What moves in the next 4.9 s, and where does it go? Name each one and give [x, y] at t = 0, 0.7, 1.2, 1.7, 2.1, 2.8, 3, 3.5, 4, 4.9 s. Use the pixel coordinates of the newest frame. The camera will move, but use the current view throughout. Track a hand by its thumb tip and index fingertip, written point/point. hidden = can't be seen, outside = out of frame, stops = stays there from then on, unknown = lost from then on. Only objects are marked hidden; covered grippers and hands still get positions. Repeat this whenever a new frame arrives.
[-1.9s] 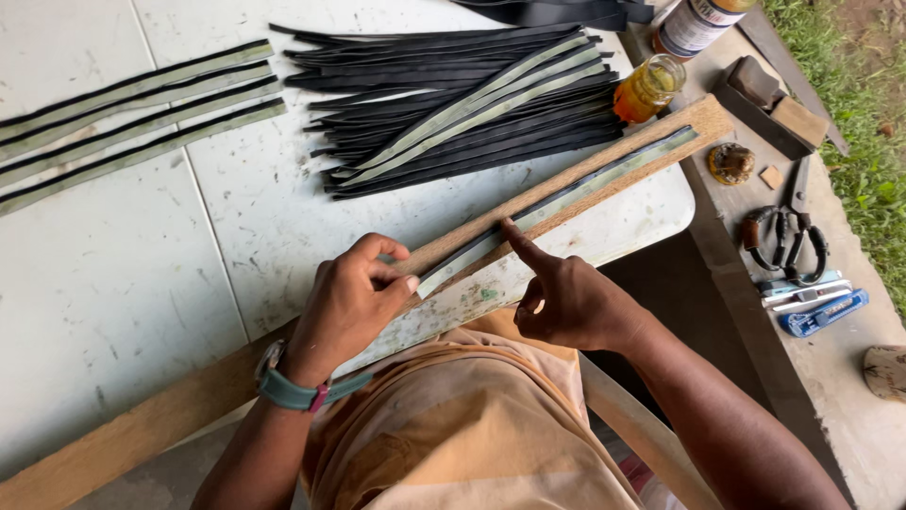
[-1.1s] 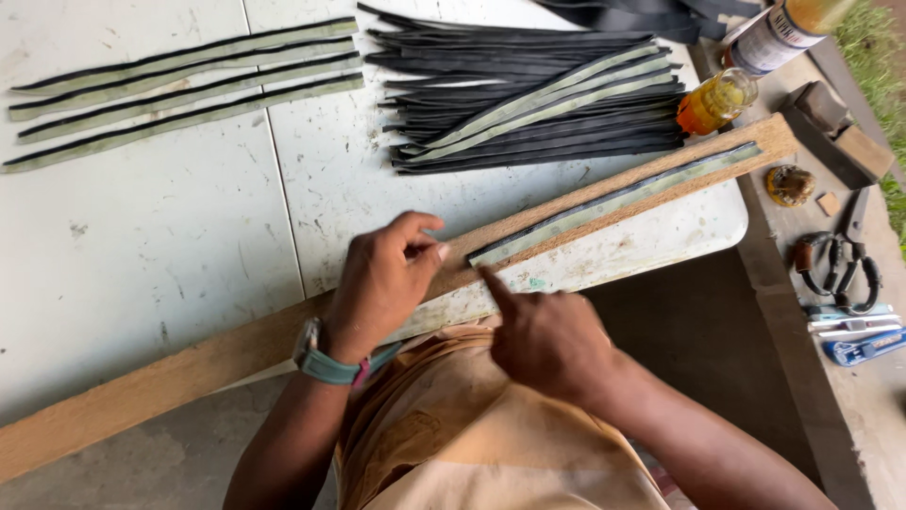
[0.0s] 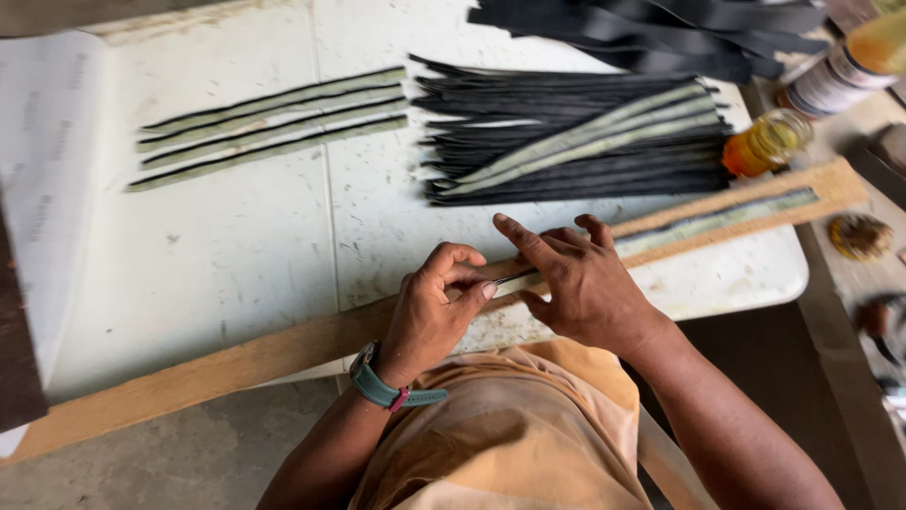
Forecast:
green strip with black edge: [654, 234] [294, 172] [249, 176] [248, 182] [257, 182] [327, 174] stops
green strip with black edge: [592, 149] [592, 149] [592, 149] [592, 149] [592, 149] [592, 149] [636, 132] [764, 131] [864, 205] [743, 233]
left hand: [489, 287]/[477, 261] [175, 190]/[156, 166] [78, 221]/[58, 200] [44, 232]/[33, 200] [220, 226]/[229, 211] [493, 160]/[488, 158] [556, 142]/[546, 147] [618, 137]/[625, 127] [556, 237]/[554, 217] [570, 288]/[555, 272]
right hand: [525, 298]/[500, 212] [435, 166]/[388, 115] [416, 141]/[366, 92] [398, 182]/[340, 116] [399, 185]/[343, 124] [682, 142]/[694, 72] [719, 156]/[740, 91] [654, 132]/[658, 56] outside [866, 185]/[822, 139]

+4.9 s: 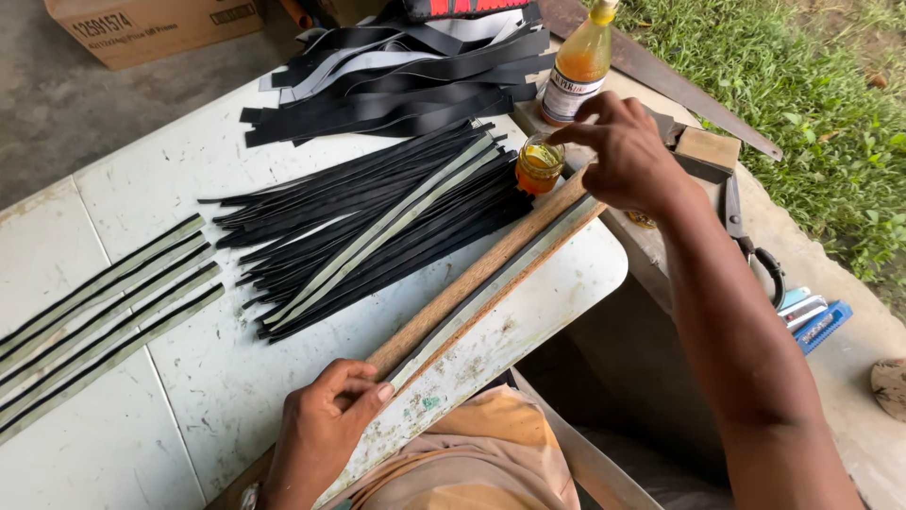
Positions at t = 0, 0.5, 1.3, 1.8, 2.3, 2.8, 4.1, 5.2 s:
green strip with black edge: [491, 290] [493, 302] [495, 290] [498, 287] [500, 291] [505, 282] [502, 283] [516, 259]
left hand: [385, 388]/[371, 373] [379, 408]/[373, 397] [376, 407]/[378, 400] [376, 410]/[380, 403] [377, 410]/[381, 404] [378, 409]/[383, 400] [373, 395]/[364, 374] [319, 403]/[310, 380]
right hand: [609, 174]/[559, 146] [590, 171]/[530, 160] [619, 241]/[611, 169] [606, 276]/[576, 200] [601, 280]/[561, 222] [559, 297]/[525, 249] [549, 328]/[537, 236] [447, 438]/[415, 347]

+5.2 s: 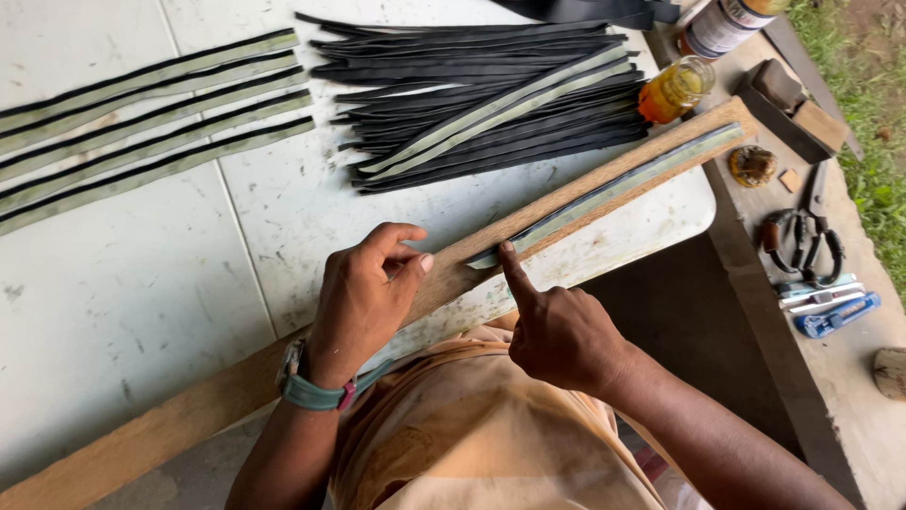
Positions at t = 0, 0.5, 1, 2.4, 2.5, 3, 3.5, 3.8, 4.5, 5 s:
green strip with black edge: [606, 191] [609, 189] [602, 185] [572, 194] [571, 196] [572, 188] [571, 187] [569, 185] [563, 191] [269, 184]
left hand: [427, 258]/[420, 233] [424, 259]/[417, 240] [422, 263]/[414, 245] [434, 286]/[425, 254] [427, 280]/[418, 243] [415, 277]/[397, 219] [429, 281]/[398, 226] [417, 264]/[388, 220] [406, 247]/[386, 207] [35, 198]/[7, 164]
right hand: [529, 331]/[514, 238] [505, 324]/[480, 255] [493, 320]/[474, 250] [491, 257]/[469, 203] [495, 261]/[472, 205] [491, 253]/[475, 191] [490, 255]/[477, 192] [488, 252]/[480, 192] [488, 264]/[495, 182] [503, 224]/[549, 123]

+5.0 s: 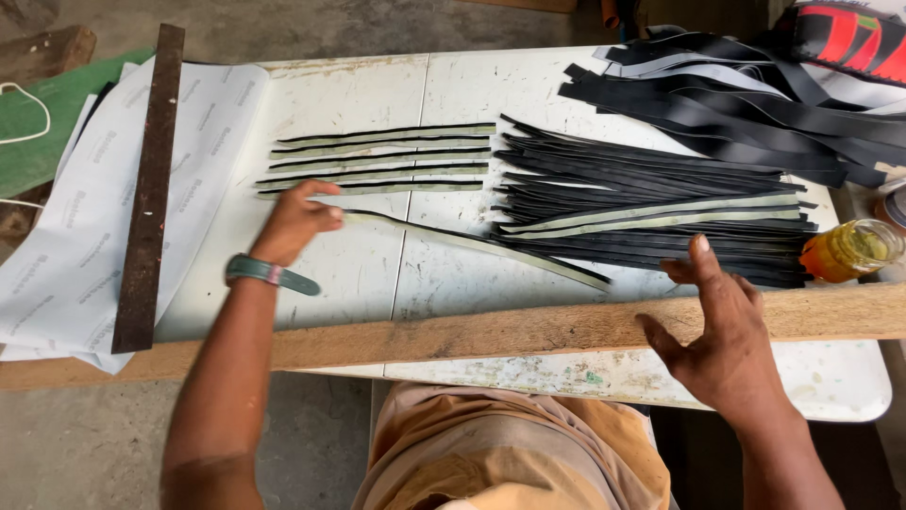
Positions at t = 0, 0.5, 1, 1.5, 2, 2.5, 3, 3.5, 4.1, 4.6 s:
green strip with black edge: [464, 241] [373, 228] [379, 213] stops
green strip with black edge: [651, 211] [651, 211] [651, 211] [651, 211] [651, 211] [651, 211] [654, 201] [667, 180] [788, 303] [756, 294]
left hand: [340, 215]/[337, 194] [234, 221]/[225, 204] [249, 212]/[239, 197] [248, 215]/[242, 200] [249, 221]/[239, 212] [499, 197]/[497, 181] [622, 210]/[615, 209] [599, 169]/[605, 165] [595, 321]/[600, 310] [581, 321]/[579, 307]
right hand: [642, 324]/[703, 238] [495, 262]/[485, 183] [470, 220]/[463, 146] [470, 199]/[484, 130] [563, 174]/[583, 111] [649, 211]/[643, 153] [667, 209]/[667, 144] [747, 203]/[766, 126] outside outside

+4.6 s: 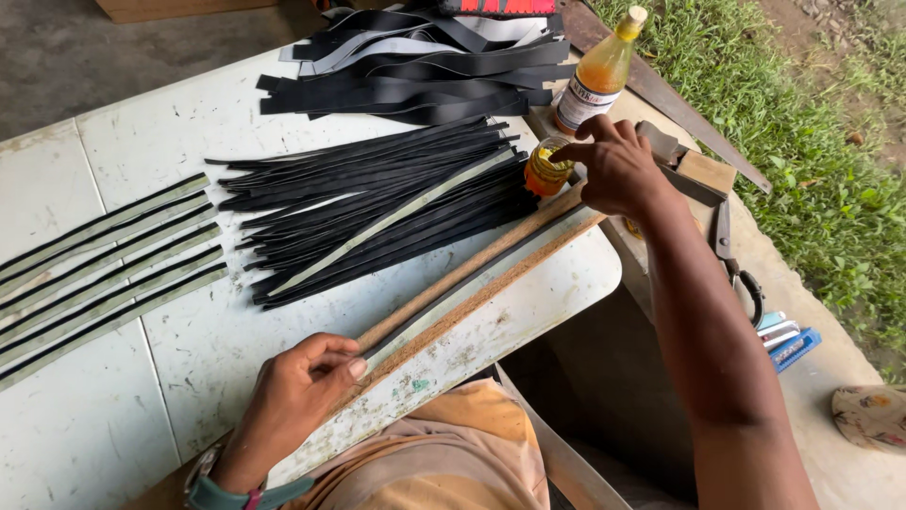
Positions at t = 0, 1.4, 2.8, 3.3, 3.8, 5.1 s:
green strip with black edge: [481, 272] [487, 274] [469, 293] [467, 276] [470, 280] [460, 294]
left hand: [361, 367]/[357, 350] [367, 379]/[363, 370] [367, 378]/[371, 371] [370, 366]/[370, 364] [361, 365]/[355, 350] [364, 365]/[351, 341]
right hand: [604, 190]/[556, 161] [628, 247]/[617, 180] [616, 192]/[570, 159] [611, 187]/[565, 162] [547, 328]/[520, 239] [570, 178]/[569, 160]

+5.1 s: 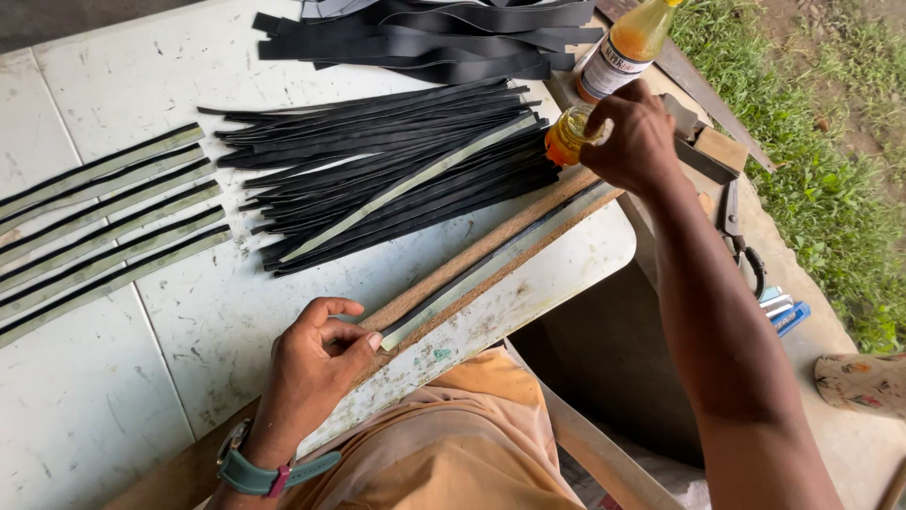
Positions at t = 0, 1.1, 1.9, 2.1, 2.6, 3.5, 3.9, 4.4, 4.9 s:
green strip with black edge: [495, 264] [488, 277] [478, 259] [478, 259] [478, 259] [478, 259] [476, 253] [482, 236] [473, 267]
left hand: [376, 336]/[359, 310] [375, 337]/[359, 311] [344, 334]/[336, 309] [340, 333]/[341, 316] [337, 330]/[333, 305] [330, 320]/[330, 301] [364, 339]/[355, 324] [400, 362]/[392, 342] [354, 356]/[352, 336]
right hand: [591, 151]/[592, 132] [450, 393]/[425, 290] [626, 164]/[597, 114] [621, 160]/[577, 124] [629, 166]/[576, 134] [419, 391]/[367, 327] [477, 318]/[458, 260] [456, 333]/[431, 273] [579, 149]/[582, 125]

